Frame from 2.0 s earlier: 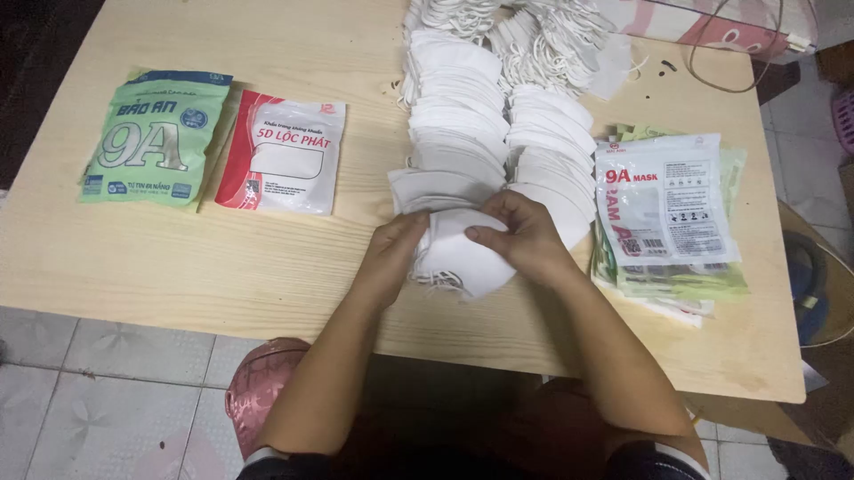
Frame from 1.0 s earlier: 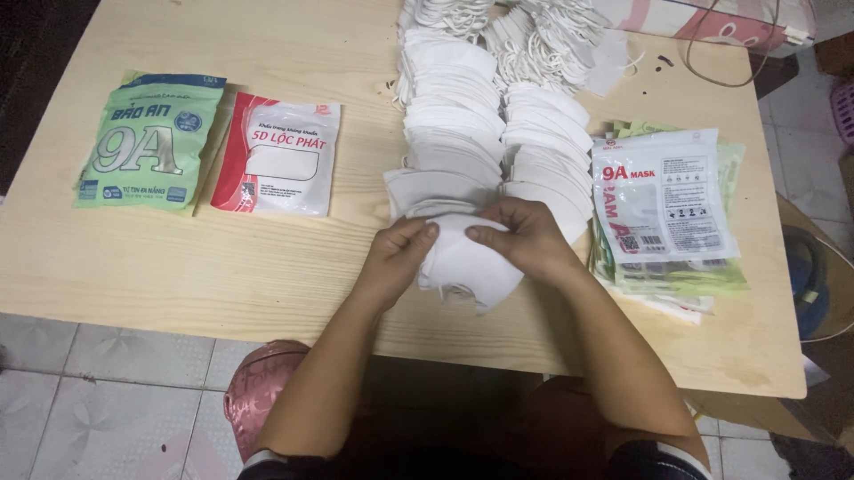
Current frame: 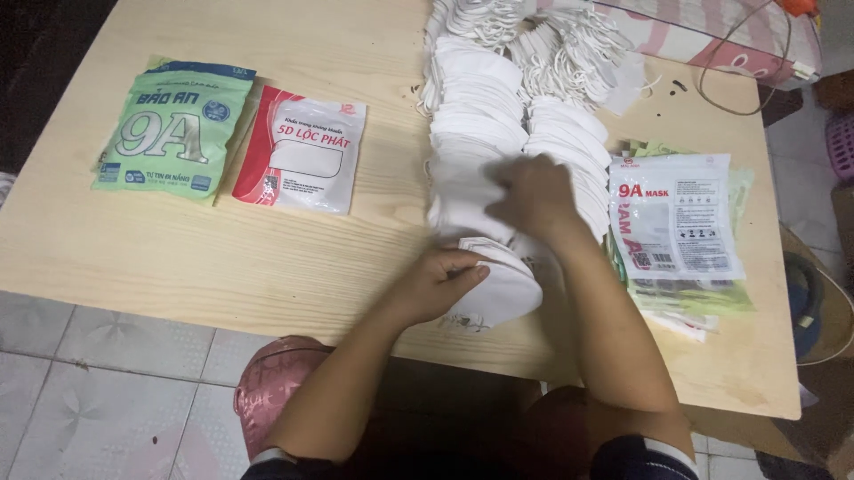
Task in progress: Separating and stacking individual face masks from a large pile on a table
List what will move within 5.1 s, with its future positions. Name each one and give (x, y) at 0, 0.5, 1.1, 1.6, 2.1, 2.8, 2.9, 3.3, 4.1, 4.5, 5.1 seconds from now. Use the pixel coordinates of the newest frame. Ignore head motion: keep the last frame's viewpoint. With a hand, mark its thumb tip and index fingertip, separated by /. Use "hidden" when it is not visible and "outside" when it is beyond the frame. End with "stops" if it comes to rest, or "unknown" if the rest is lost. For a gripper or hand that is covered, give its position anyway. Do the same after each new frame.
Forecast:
stack of white face masks: (491, 285) (491, 276) (482, 245) (484, 244) (485, 251) (485, 252) (487, 252) (483, 253) (479, 256) (488, 261) (489, 257)
white face mask: hidden hidden (552, 233) (598, 215) (503, 259) hidden hidden hidden hidden hidden hidden
white face mask: hidden hidden hidden hidden hidden (556, 227) (556, 227) (555, 229) (500, 270) (498, 266) hidden
left hand: (486, 267)/(498, 265) (471, 252)/(480, 250) (450, 219)/(458, 215) (452, 221)/(460, 223) (461, 224)/(470, 222) (449, 227)/(457, 223) (451, 227)/(459, 225) (445, 233)/(452, 229) (453, 225)/(464, 222) (458, 229)/(467, 225) (455, 234)/(461, 227)
right hand: (487, 207)/(493, 179) (556, 195)/(560, 169) (570, 234)/(572, 216) (628, 215)/(639, 213) (520, 243)/(532, 240) (563, 226)/(569, 204) (565, 232)/(577, 205) (576, 224)/(582, 217) (520, 243)/(525, 238) (514, 240)/(519, 236) (544, 211)/(555, 194)

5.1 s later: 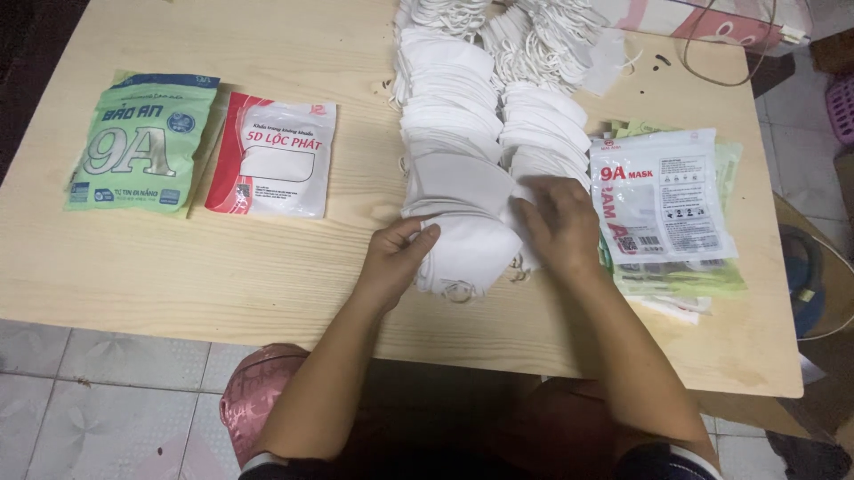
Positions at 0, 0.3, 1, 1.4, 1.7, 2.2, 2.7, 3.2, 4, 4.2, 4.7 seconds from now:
white face mask: hidden hidden (509, 177) (471, 236) (465, 236) hidden hidden hidden hidden hidden hidden
white face mask: hidden hidden hidden hidden hidden hidden hidden (566, 172) (469, 237) (466, 243) hidden
left hand: (431, 230)/(437, 222) (432, 229)/(439, 221) (429, 229)/(436, 225) (420, 217)/(430, 211) (413, 210)/(430, 207) (425, 222)/(432, 215) (427, 225)/(433, 218) (423, 228)/(429, 221) (415, 213)/(428, 209) (422, 219)/(429, 214) (430, 227)/(436, 220)
right hand: (519, 200)/(528, 182) (502, 191)/(511, 176) (558, 186)/(570, 179) (515, 234)/(523, 224) (506, 238)/(514, 229) (503, 192)/(515, 171) (505, 192)/(513, 188) (631, 168)/(642, 169) (515, 224)/(523, 221) (510, 230)/(515, 228) (496, 188)/(513, 138)

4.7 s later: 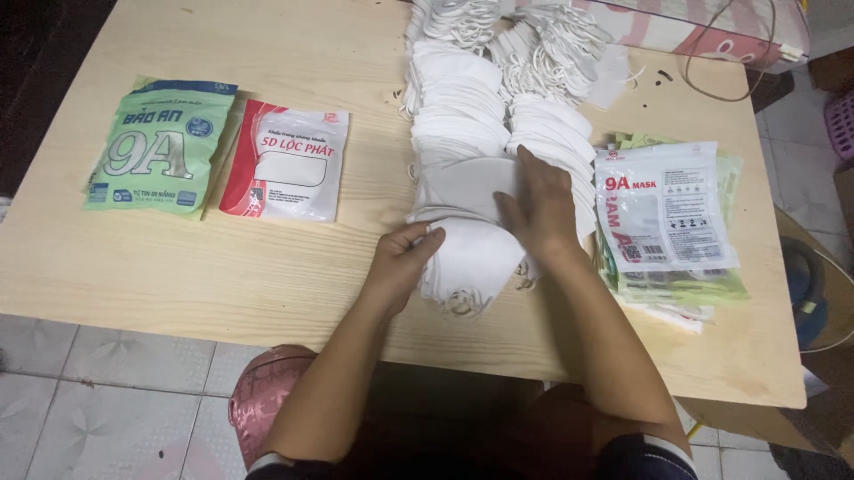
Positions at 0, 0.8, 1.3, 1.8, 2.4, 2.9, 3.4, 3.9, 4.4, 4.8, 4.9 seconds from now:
white face mask: hidden (517, 217) (476, 250) (473, 253) hidden hidden hidden hidden hidden hidden hidden
white face mask: hidden hidden hidden hidden hidden (521, 174) (474, 222) (465, 222) hidden hidden hidden
left hand: (438, 232)/(444, 226) (426, 229)/(432, 224) (430, 222)/(438, 217) (434, 228)/(437, 219) (433, 232)/(442, 208) (449, 252)/(461, 243) (428, 213)/(444, 203) (424, 202)/(434, 191) (412, 209)/(428, 194) (406, 212)/(420, 206) (407, 211)/(425, 205)
right hand: (503, 196)/(520, 148) (568, 209)/(569, 203) (520, 240)/(521, 238) (511, 242)/(514, 241) (506, 213)/(516, 199) (571, 189)/(581, 184) (528, 222)/(529, 215) (521, 229)/(517, 221) (526, 227)/(526, 217) (533, 227)/(534, 220) (525, 230)/(526, 223)

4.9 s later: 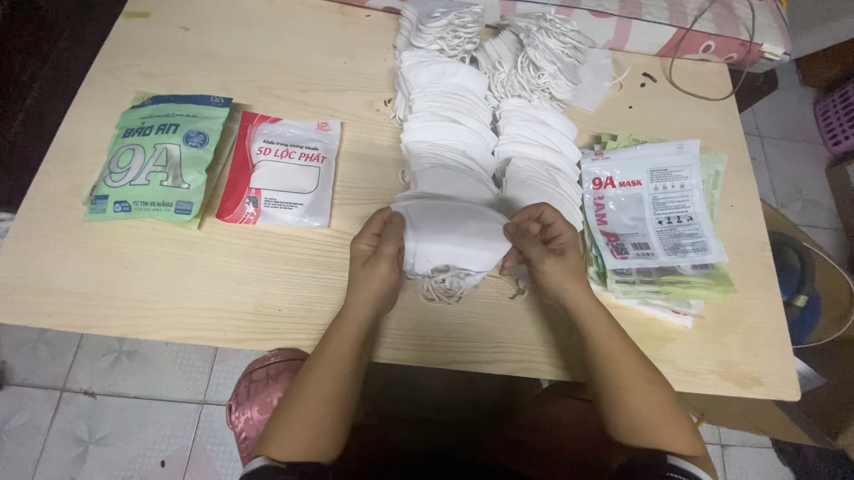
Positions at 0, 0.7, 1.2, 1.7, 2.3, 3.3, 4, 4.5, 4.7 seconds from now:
stack of white face masks: (451, 236) (410, 220) (425, 228) (434, 232) (455, 266) (353, 211) (371, 214) (444, 253) (445, 256)
white face mask: hidden (527, 237) (524, 239) (544, 220) (473, 272) hidden hidden hidden hidden
white face mask: hidden hidden hidden hidden hidden (445, 237) (473, 233) (454, 258) (449, 259)
left hand: (396, 214)/(414, 209) (356, 216)/(362, 207) (372, 214)/(378, 210) (388, 216)/(400, 209) (427, 237)/(438, 225) (296, 205)/(296, 192) (324, 202)/(325, 189) (393, 225)/(408, 217) (397, 226)/(414, 216)
right hand: (511, 230)/(513, 224) (538, 233)/(548, 208) (531, 232)/(538, 205) (579, 204)/(584, 199) (489, 244)/(496, 235) (458, 242)/(469, 205) (509, 214)/(513, 203) (479, 233)/(484, 230) (471, 235)/(476, 231)

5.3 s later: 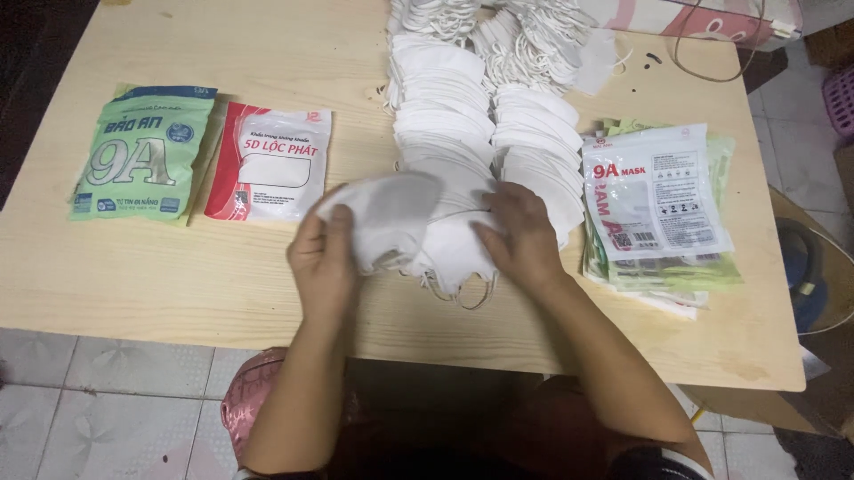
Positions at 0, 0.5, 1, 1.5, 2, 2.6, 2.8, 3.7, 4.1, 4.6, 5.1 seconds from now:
stack of white face masks: (380, 217) (374, 214) (407, 240) (440, 256) (372, 215) (383, 217) (414, 234) (451, 253) (357, 201) (366, 204) (410, 234)
white face mask: hidden hidden hidden hidden (449, 249) (480, 266) (469, 271) (461, 256) hidden hidden hidden
white face mask: hidden hidden hidden hidden hidden hidden hidden hidden (442, 244) (443, 245) (474, 247)
left hand: (341, 211)/(341, 189) (329, 207)/(327, 186) (380, 217)/(389, 203) (400, 229)/(406, 207) (322, 206)/(322, 186) (345, 212)/(341, 190) (390, 225)/(391, 204) (434, 257)/(398, 197) (326, 215)/(323, 192) (340, 216)/(336, 196) (388, 223)/(396, 209)
right hand: (474, 221)/(482, 193) (480, 223)/(488, 215) (495, 231)/(505, 225) (481, 235)/(488, 234) (460, 249)/(466, 205) (504, 254)/(511, 246) (494, 248)/(499, 243) (477, 233)/(483, 231) (469, 227)/(481, 208) (468, 235)/(478, 225) (505, 230)/(516, 208)

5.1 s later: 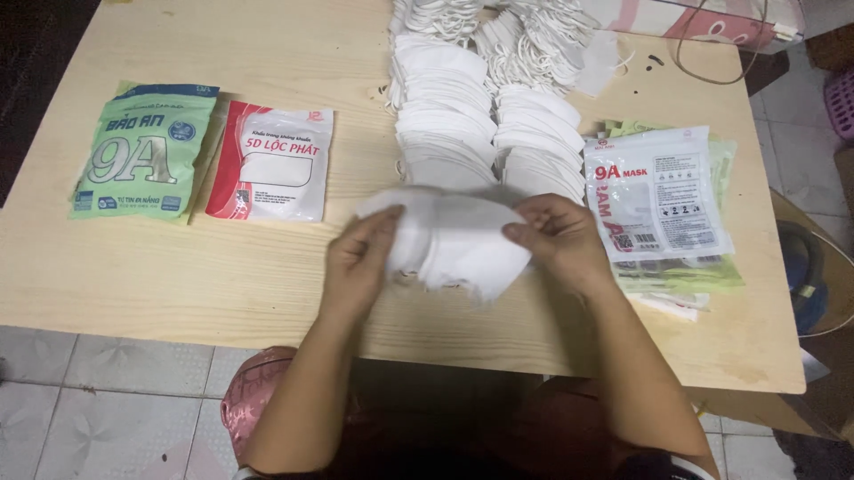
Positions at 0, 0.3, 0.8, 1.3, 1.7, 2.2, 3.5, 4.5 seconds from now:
stack of white face masks: (411, 233) (449, 260) (427, 248) (451, 256) (433, 243) (371, 218) (442, 250) (379, 219)
white face mask: (475, 247) (454, 261) hidden hidden hidden hidden hidden hidden
white face mask: hidden hidden (493, 236) (458, 256) hidden hidden hidden hidden
left hand: (389, 222)/(396, 208) (407, 230)/(428, 229) (397, 227)/(416, 224) (400, 228)/(421, 230) (390, 223)/(404, 218) (311, 210)/(273, 173) (407, 228)/(418, 220) (344, 209)/(354, 208)
right hand: (506, 230)/(517, 208) (484, 239)/(491, 226) (521, 212)/(531, 205) (479, 230)/(488, 225) (480, 224)/(483, 227) (469, 234)/(479, 206) (467, 232)/(474, 228) (532, 198)/(538, 195)

